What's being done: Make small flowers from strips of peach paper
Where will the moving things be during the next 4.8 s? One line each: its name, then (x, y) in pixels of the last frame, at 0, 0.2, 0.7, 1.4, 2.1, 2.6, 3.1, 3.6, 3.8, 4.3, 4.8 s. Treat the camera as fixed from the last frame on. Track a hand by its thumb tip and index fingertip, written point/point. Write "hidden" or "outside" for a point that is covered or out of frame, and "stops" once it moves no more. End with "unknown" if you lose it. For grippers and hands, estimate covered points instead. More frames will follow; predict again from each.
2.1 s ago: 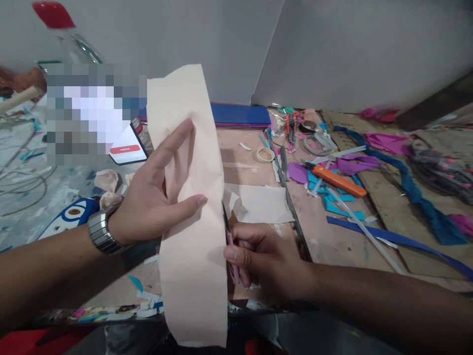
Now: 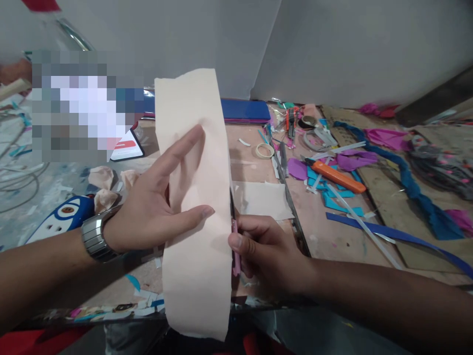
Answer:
long peach paper strip: (198, 202) (198, 201) (202, 210) (204, 211) (206, 216) (207, 217) (208, 221) (207, 221) (206, 219) (209, 223) (208, 225)
small pink-handled scissors: (235, 229) (235, 228) (239, 224) (240, 222) (243, 218) (246, 216) (246, 213) (246, 213) (247, 212) (250, 208) (251, 210)
left hand: (213, 213)/(206, 128) (213, 213)/(208, 129) (214, 221)/(212, 134) (212, 221)/(208, 134) (217, 225)/(216, 142) (217, 235)/(220, 145) (217, 238)/(222, 152) (216, 239)/(220, 151) (215, 232)/(219, 150) (214, 238)/(223, 158) (214, 238)/(223, 159)
right hand: (225, 236)/(235, 255) (228, 237)/(235, 254) (231, 233)/(234, 248) (232, 229)/(238, 249) (235, 224)/(238, 244) (239, 221)/(237, 237) (241, 217)/(237, 234) (238, 219)/(238, 237) (241, 219)/(234, 232) (245, 214)/(236, 228) (243, 215)/(238, 232)

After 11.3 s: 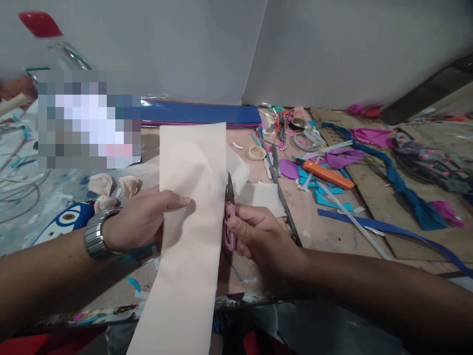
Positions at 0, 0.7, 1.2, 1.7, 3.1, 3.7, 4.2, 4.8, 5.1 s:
small pink-handled scissors: (230, 209) (230, 210) (230, 209) (233, 202) (232, 203) (236, 198) stops
right hand: (224, 216)/(229, 239) (225, 215)/(231, 245) (227, 215)/(230, 239) (229, 209)/(233, 238) (227, 206)/(235, 239) (230, 200)/(234, 233) stops

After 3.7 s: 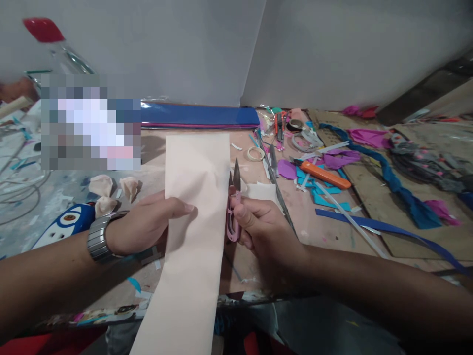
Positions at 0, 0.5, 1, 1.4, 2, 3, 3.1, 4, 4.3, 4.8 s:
long peach paper strip: (194, 245) (194, 245) (195, 245) (195, 245) hidden (191, 247) (191, 248) (185, 247) (180, 249) (173, 261)
small pink-handled scissors: (235, 198) (234, 199) (235, 198) (235, 200) (234, 197) (233, 192) (233, 192) (227, 194) (221, 199) (221, 211)
right hand: (229, 200)/(233, 232) (229, 204)/(234, 232) (229, 201)/(233, 234) (228, 202)/(234, 235) (232, 201)/(238, 231) (231, 201)/(233, 222) (231, 201)/(232, 222) (223, 203)/(216, 217) (220, 209)/(208, 213) (218, 223)/(221, 239)

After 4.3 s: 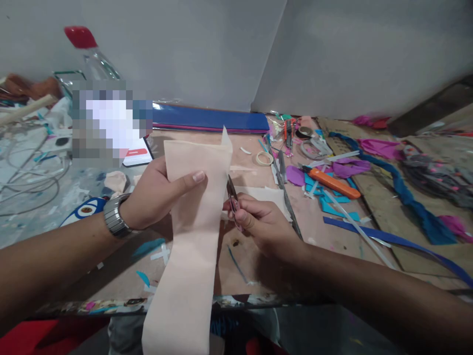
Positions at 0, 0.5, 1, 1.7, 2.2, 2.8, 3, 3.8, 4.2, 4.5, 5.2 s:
long peach paper strip: (194, 247) (190, 257) (182, 263) (183, 260) (186, 258) (189, 256) (188, 257) (188, 256) (187, 255) stops
small pink-handled scissors: (234, 201) (234, 212) (230, 228) (229, 222) (231, 220) (233, 217) (233, 217) (235, 215) (233, 212) (232, 210) (232, 208)
left hand: (206, 173)/(203, 164) (213, 196)/(222, 169) (204, 211)/(216, 175) (207, 198)/(208, 193) (210, 195)/(206, 196) (211, 195)/(209, 192) (212, 195)/(208, 194) (212, 192)/(208, 187) (213, 188)/(208, 179) (209, 181)/(208, 172) (206, 176)/(204, 169)
right hand: (233, 211)/(219, 213) (233, 223)/(232, 240) (224, 241)/(219, 242) (222, 242)/(226, 217) (218, 234)/(218, 217) (220, 231)/(220, 218) (220, 229)/(220, 219) (225, 229)/(220, 220) (224, 227)/(224, 226) (224, 225)/(223, 224) (225, 223)/(221, 219)

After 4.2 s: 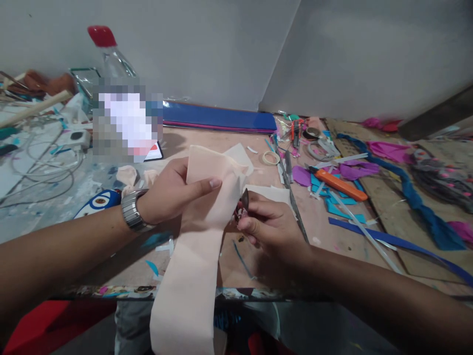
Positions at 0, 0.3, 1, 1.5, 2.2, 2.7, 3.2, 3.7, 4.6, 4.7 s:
small pink-handled scissors: (242, 208) (241, 205) (242, 204) (239, 204) (242, 203) (244, 200) (246, 199) (243, 200) stops
left hand: (224, 184)/(218, 176) (221, 177)/(218, 169) (218, 173)/(214, 166) (215, 170)/(212, 167) (218, 173)/(214, 168) (219, 177)/(214, 172) (221, 179)/(215, 174) (223, 178)/(214, 171) (229, 182)/(215, 184) (229, 182)/(215, 185)
right hand: (234, 222)/(233, 222) (234, 220)/(232, 219) (235, 218)/(230, 214) (232, 216)/(233, 219) (238, 218)/(233, 217) (234, 218)/(236, 201) (237, 216)/(238, 204) stops

